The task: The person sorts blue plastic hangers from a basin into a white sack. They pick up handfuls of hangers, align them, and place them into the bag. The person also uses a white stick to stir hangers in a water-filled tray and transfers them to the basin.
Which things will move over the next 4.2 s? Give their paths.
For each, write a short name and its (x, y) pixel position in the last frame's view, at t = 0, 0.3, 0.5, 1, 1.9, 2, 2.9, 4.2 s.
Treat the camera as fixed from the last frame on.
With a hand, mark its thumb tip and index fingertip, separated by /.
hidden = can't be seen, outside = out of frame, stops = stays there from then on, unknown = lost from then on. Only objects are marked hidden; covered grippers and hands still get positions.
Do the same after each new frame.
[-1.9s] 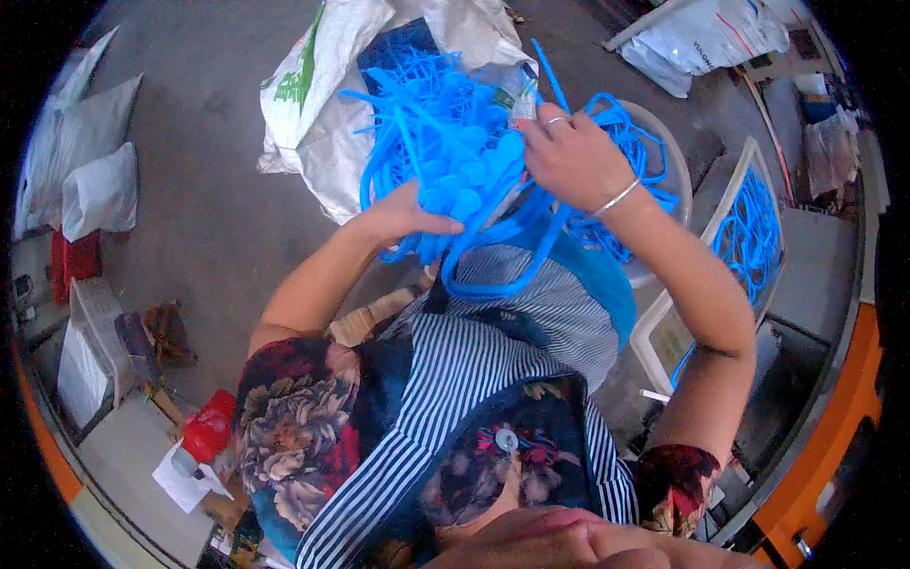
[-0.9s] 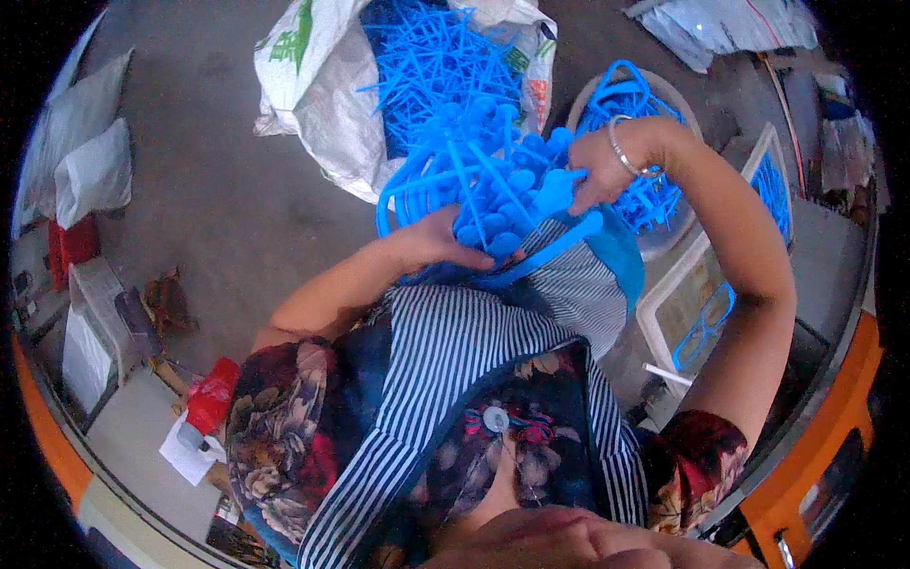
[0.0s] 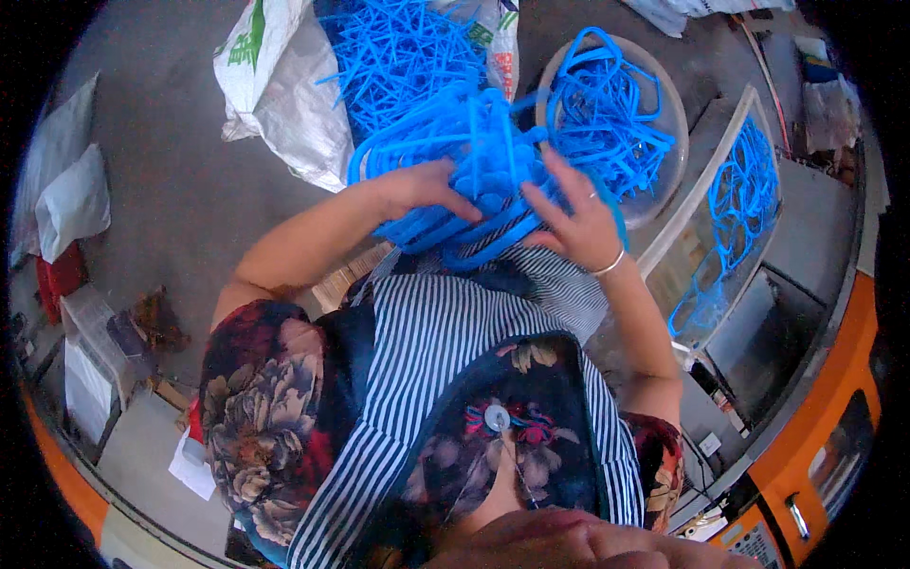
bundle of blue plastic hangers: (452, 171) (443, 153) (434, 146) (435, 153) (375, 116) (388, 117) (355, 142) (334, 128)
left hand: (480, 215)/(495, 184) (473, 144)/(487, 140) (471, 143)/(482, 121) (450, 112)/(491, 130) (457, 184)/(467, 162) (457, 187)/(472, 159) (414, 211)/(426, 154) (387, 208)/(393, 151)
right hand: (533, 232)/(528, 187) (523, 134)/(497, 104) (505, 106)/(484, 80) (494, 107)/(466, 71) (494, 70)/(448, 59) (487, 43)/(446, 26) outside (448, 126)/(449, 110)

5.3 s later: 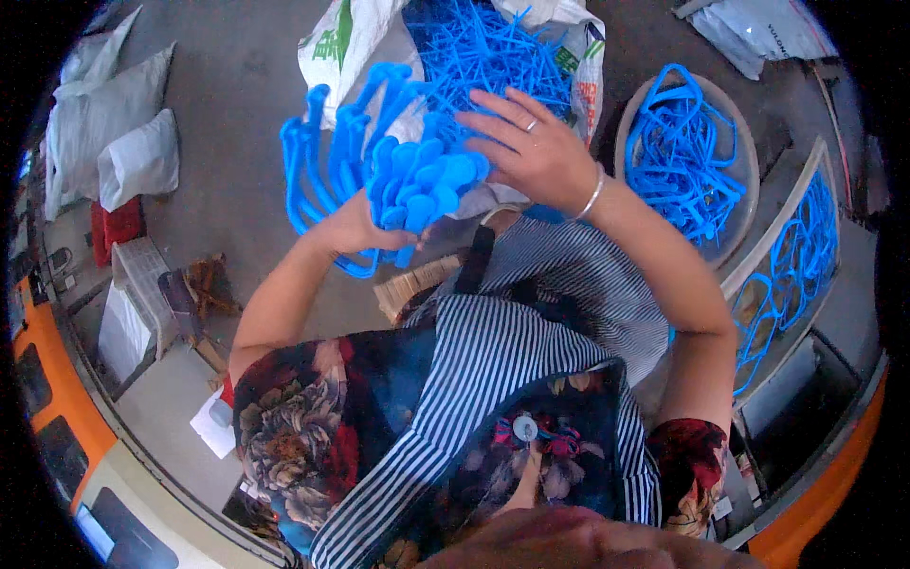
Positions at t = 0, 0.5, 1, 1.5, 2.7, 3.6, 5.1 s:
bundle of blue plastic hangers: (384, 168) (416, 161) (412, 125) (736, 183) (634, 517) (569, 458) (571, 441)
left hand: (418, 245)/(432, 199) (426, 247)/(449, 203) (448, 159)/(458, 136) (776, 140)/(773, 149) (588, 498)/(614, 491) (547, 454)/(551, 453) (560, 433)/(558, 439)
right hand: (503, 159)/(483, 136) (524, 180)/(525, 168) (554, 67)/(563, 53) (739, 287)/(783, 308) (559, 474)/(556, 487) (580, 474)/(587, 482) (539, 490)/(536, 497)

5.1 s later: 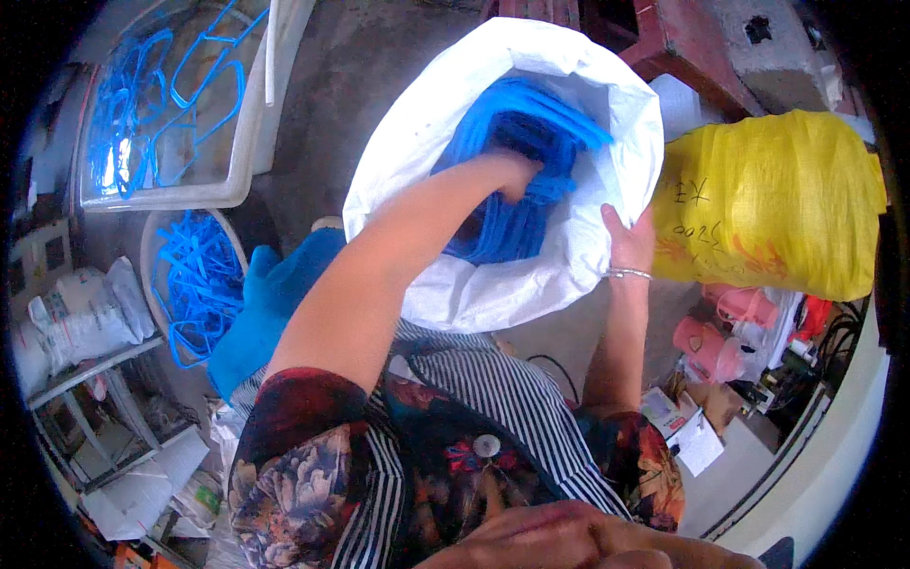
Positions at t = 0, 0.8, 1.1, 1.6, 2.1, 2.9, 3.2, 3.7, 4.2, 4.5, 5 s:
bundle of blue plastic hangers: (515, 164) (503, 176) (425, 249) hidden hidden hidden hidden hidden hidden hidden hidden
bundle of blue plastic hangers: hidden hidden hidden (180, 344) (192, 355) (188, 343) (193, 330) (186, 340) (198, 365) (206, 380) (216, 396)
left hand: (513, 188)/(531, 167) (507, 185)/(534, 157) (321, 214)/(310, 175) (197, 347)/(201, 343) (229, 352)/(232, 347) (199, 350)/(193, 363) (206, 340)/(199, 344) (181, 336)/(187, 334) (197, 363)/(203, 364) (215, 393)/(221, 393) (233, 405)/(231, 403)
right hand: (606, 207)/(632, 182) (615, 204)/(655, 179) (561, 186)/(599, 134) (252, 280)/(246, 267) (230, 127)/(230, 90) (199, 140)/(195, 133) (186, 301)/(165, 316) (179, 310)/(172, 315) (185, 323)/(181, 317) (193, 295)/(194, 287) (184, 314)/(177, 307)

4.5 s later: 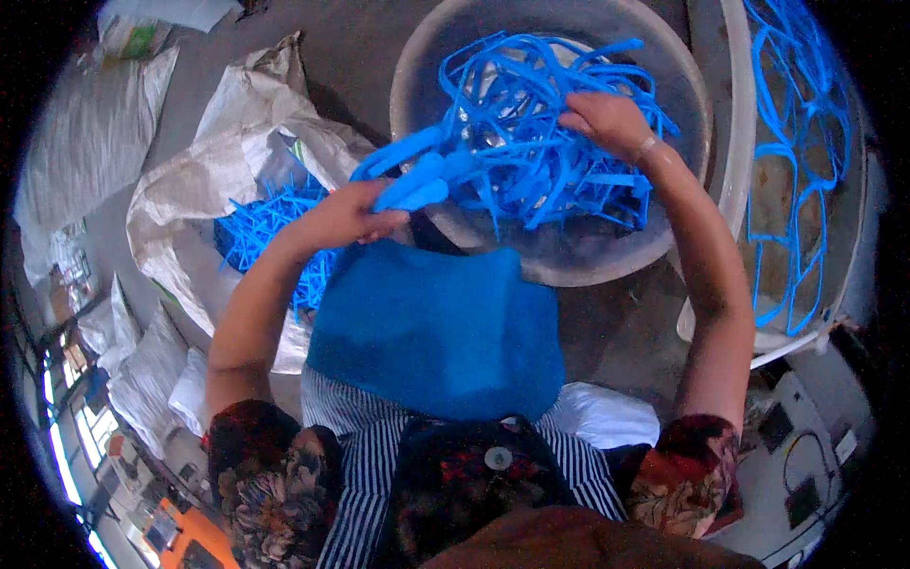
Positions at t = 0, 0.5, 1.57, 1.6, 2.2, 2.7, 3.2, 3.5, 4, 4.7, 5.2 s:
bundle of blue plastic hangers: (419, 171) (371, 167) (305, 181) (303, 175) (418, 144) (473, 160) (443, 188) (427, 183) (457, 185) (441, 172) (314, 181)
small bunch of blue plastic hangers: (555, 100) (554, 87) (482, 112) (478, 108) (567, 163) hidden hidden hidden hidden hidden hidden
left hand: (405, 216)/(401, 211) (377, 232)/(368, 207) (318, 236)/(308, 219) (315, 231)/(308, 219) (449, 161)/(457, 135) (488, 187)/(489, 163) (432, 216)/(443, 198) (409, 211)/(419, 190) (436, 236)/(443, 210) (442, 197)/(450, 168) (312, 219)/(307, 196)
right hand: (573, 123)/(578, 117) (554, 114)/(560, 90) (467, 153)/(470, 134) (458, 147)/(462, 127) (549, 160)/(551, 157) (491, 173)/(493, 159) (580, 123)/(577, 110) (561, 112)/(543, 94) (631, 102)/(621, 99) (496, 136)/(485, 101) (558, 149)/(550, 125)

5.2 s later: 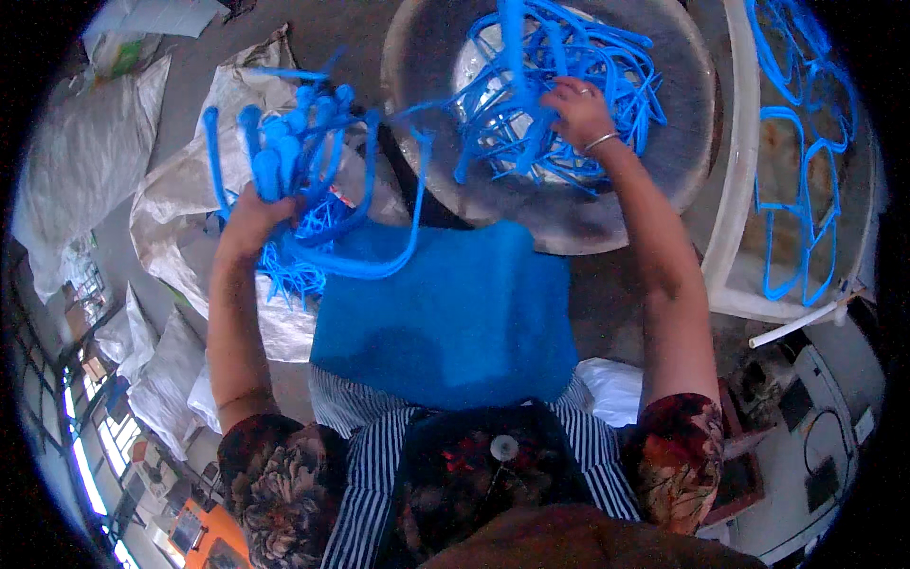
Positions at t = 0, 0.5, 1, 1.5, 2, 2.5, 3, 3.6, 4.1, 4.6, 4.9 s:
bundle of blue plastic hangers: (306, 164) (384, 136) (360, 166) (392, 146) (384, 160) (436, 151) (372, 135) (371, 142) (407, 129) (402, 119) (416, 129)
pair of blue plastic hangers: (523, 78) (513, 120) hidden hidden hidden hidden hidden hidden hidden hidden hidden
blue plastic hanger: hidden hidden hidden hidden hidden (527, 99) (581, 166) (661, 91) (512, 95) (484, 108) hidden
left hand: (306, 201)/(300, 180) (372, 123)/(398, 116) (334, 169)/(350, 154) (381, 150)/(394, 141) (380, 164)/(393, 151) (477, 160)/(478, 142) (383, 133)/(391, 132) (384, 146)/(383, 124) (424, 153)/(445, 117) (439, 156)/(441, 126) (414, 133)/(433, 115)
right hand: (555, 116)/(545, 92) (531, 195)/(520, 180) (568, 56)/(550, 32) (576, 63)/(552, 45) (612, 107)/(616, 86) (491, 173)/(509, 134) (629, 200)/(629, 185) (625, 151)/(622, 146) (465, 169)/(476, 172) (474, 181)/(495, 165) (464, 194)/(479, 179)

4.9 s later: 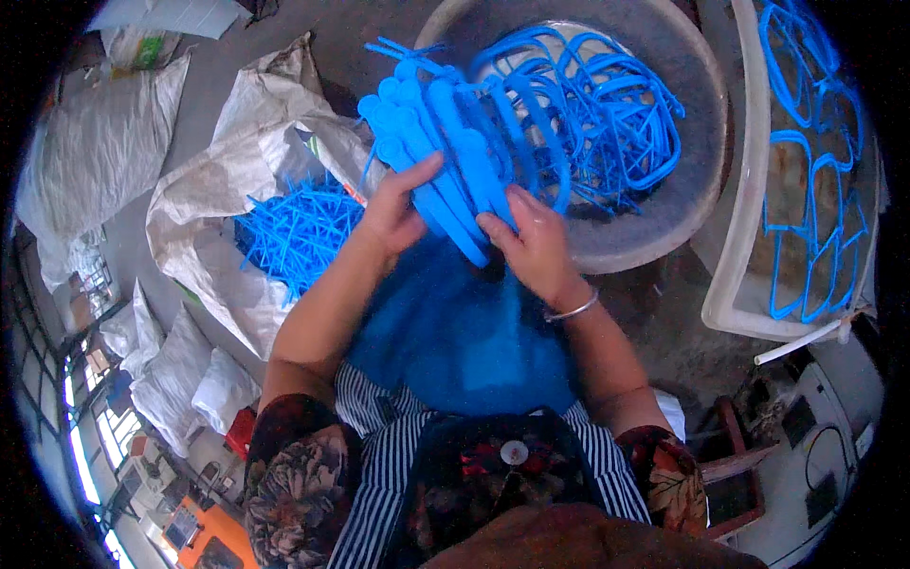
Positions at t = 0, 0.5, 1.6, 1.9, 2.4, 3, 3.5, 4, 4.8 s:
bundle of blue plastic hangers: (441, 149) (466, 156) (384, 142) (386, 138) (387, 147) (394, 152) (391, 157) (408, 163) (478, 150)
small bunch of blue plastic hangers: hidden hidden (672, 70) (600, 29) (667, 45) (630, 78) (675, 42) (693, 72) hidden
left hand: (440, 154)/(457, 136) (468, 186)/(472, 162) (355, 156)/(358, 118) (365, 151)/(368, 122) (366, 151)/(370, 125) (383, 160)/(386, 139) (385, 165)/(389, 147) (403, 174)/(407, 152) (497, 199)/(478, 149)
right hand: (485, 215)/(499, 200) (482, 161)/(508, 124) (594, 64)/(586, 47) (570, 65)/(545, 53) (618, 81)/(597, 60) (619, 125)/(587, 108) (652, 77)/(638, 56) (698, 99)/(705, 63) (483, 166)/(491, 137)

